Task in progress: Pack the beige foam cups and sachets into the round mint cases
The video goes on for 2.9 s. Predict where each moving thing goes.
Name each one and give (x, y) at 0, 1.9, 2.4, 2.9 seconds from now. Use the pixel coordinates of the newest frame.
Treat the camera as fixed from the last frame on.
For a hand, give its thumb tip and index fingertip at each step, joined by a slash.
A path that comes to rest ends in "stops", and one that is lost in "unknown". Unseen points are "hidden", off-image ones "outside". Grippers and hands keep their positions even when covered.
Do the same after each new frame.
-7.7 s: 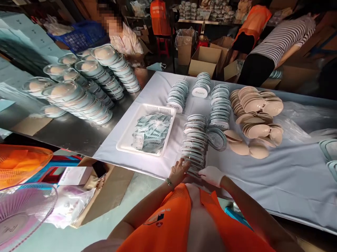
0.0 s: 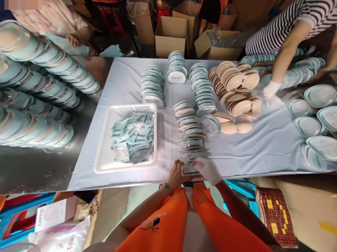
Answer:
stack of round mint cases: (190, 139) (190, 138) (191, 139) (181, 138)
left hand: (189, 175)/(185, 162) (178, 117)/(176, 116) unknown
right hand: (199, 157)/(199, 153) (199, 116)/(200, 113) (188, 113)/(188, 113) (190, 108)/(184, 107)

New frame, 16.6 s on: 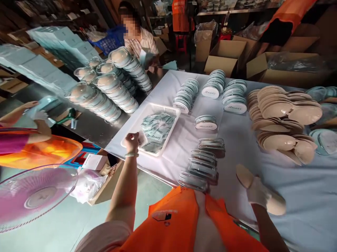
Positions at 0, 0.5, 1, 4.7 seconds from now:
pair of beige foam cups: hidden (274, 173) (224, 165) hidden
mint sachet: (135, 140) (227, 185) hidden hidden
left hand: (142, 131)/(139, 137) (218, 168)/(210, 166) (208, 171)/(204, 149) (186, 168)/(187, 158)

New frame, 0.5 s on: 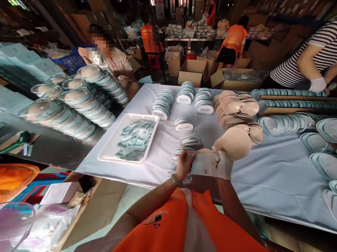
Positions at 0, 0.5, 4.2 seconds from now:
pair of beige foam cups: (231, 145) (201, 152) hidden
left hand: (194, 153)/(189, 153) (186, 157)/(182, 141) (168, 159)/(168, 151)
right hand: (218, 148)/(213, 151) (201, 157)/(203, 151) (191, 146)/(189, 143)

